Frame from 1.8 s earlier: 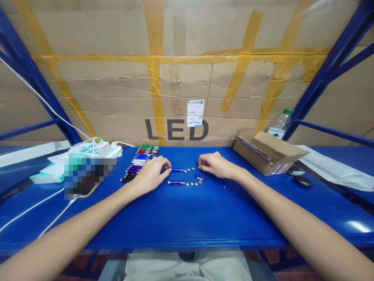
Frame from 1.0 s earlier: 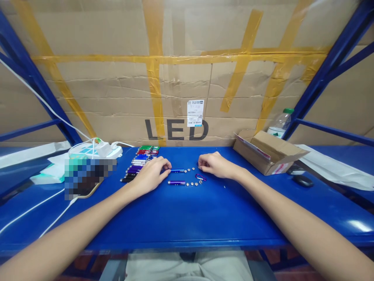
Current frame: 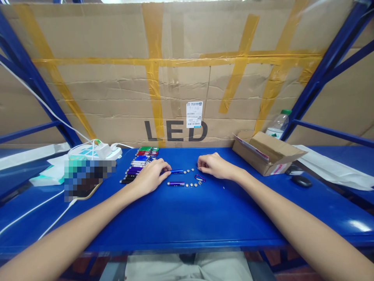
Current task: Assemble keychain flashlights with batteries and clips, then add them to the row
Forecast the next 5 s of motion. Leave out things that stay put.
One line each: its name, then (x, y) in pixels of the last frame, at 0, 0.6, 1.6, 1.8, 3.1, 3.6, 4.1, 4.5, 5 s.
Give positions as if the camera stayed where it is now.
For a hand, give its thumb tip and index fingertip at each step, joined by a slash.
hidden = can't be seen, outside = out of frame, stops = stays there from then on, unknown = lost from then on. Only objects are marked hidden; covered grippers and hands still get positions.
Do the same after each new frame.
left hand: (170, 171)/(170, 172) (170, 171)/(170, 171) (170, 171)/(170, 171) (169, 171)/(170, 170) (180, 175)/(179, 173) (182, 178)/(180, 174) (182, 178)/(180, 174) (182, 178)/(181, 175) (179, 175)/(179, 171)
right hand: (201, 168)/(201, 169) (201, 167)/(202, 169) (201, 167)/(202, 169) (201, 168)/(202, 169) (200, 166)/(201, 166) (200, 165)/(201, 167) (200, 165)/(201, 167) (199, 164)/(201, 166) (189, 179)/(191, 180)

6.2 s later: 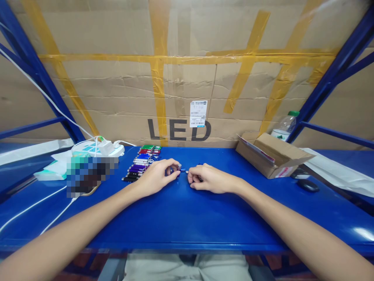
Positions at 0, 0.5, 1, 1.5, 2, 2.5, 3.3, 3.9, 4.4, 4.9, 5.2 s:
silver button battery: hidden hidden hidden hidden hidden hidden (191, 169) (192, 164) (194, 162) (193, 165) (194, 160)
right hand: (195, 185)/(193, 185) (194, 182)/(191, 178) (193, 182)/(190, 180) (193, 171)/(193, 170) (191, 174)/(190, 170) (189, 178)/(187, 175) (192, 165)/(192, 168) (192, 162)/(195, 168) (195, 160)/(195, 164) (193, 163)/(196, 167) (196, 159)/(196, 164)

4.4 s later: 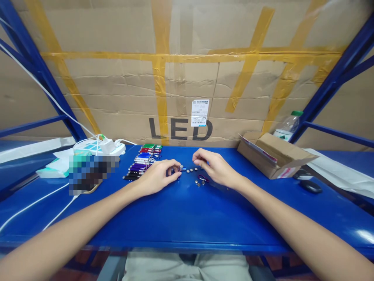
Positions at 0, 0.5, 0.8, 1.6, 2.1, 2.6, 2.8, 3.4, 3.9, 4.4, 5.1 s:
silver button battery: (195, 162) (194, 164) (195, 160) (194, 159) (195, 159) (195, 160) (194, 162) (193, 163) (192, 163) (193, 165) (190, 169)
left hand: (181, 173)/(182, 170) (182, 173)/(182, 170) (182, 174)/(182, 170) (181, 174)/(182, 170) (181, 174)/(182, 171) (183, 174)/(183, 172) (183, 175)/(183, 172) (183, 175)/(184, 172) (183, 176)/(184, 173) (183, 176)/(184, 173) (185, 179)/(186, 177)
right hand: (196, 160)/(195, 164) (194, 163)/(196, 167) (196, 159)/(197, 163) (196, 159)/(192, 163) (197, 158)/(198, 161) (196, 161)/(196, 161) (195, 162)/(194, 162) (195, 163)/(193, 161) (193, 163)/(196, 164) (195, 164)/(194, 165) (193, 170)/(191, 162)

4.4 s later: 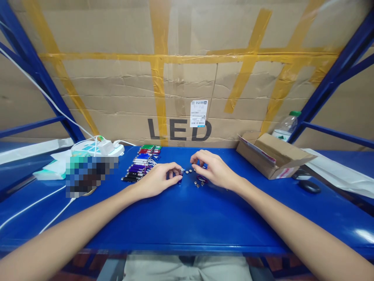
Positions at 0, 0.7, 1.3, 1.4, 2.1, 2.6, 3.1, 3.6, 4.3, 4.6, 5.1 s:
silver button battery: (192, 165) (188, 170) (186, 172) (186, 172) (185, 176) stops
left hand: (182, 177)/(183, 174) (184, 180)/(185, 178) stops
right hand: (194, 165)/(193, 166) (191, 171)/(190, 163) (188, 173)/(185, 165) (188, 173)/(186, 166) (187, 176)/(183, 169) stops

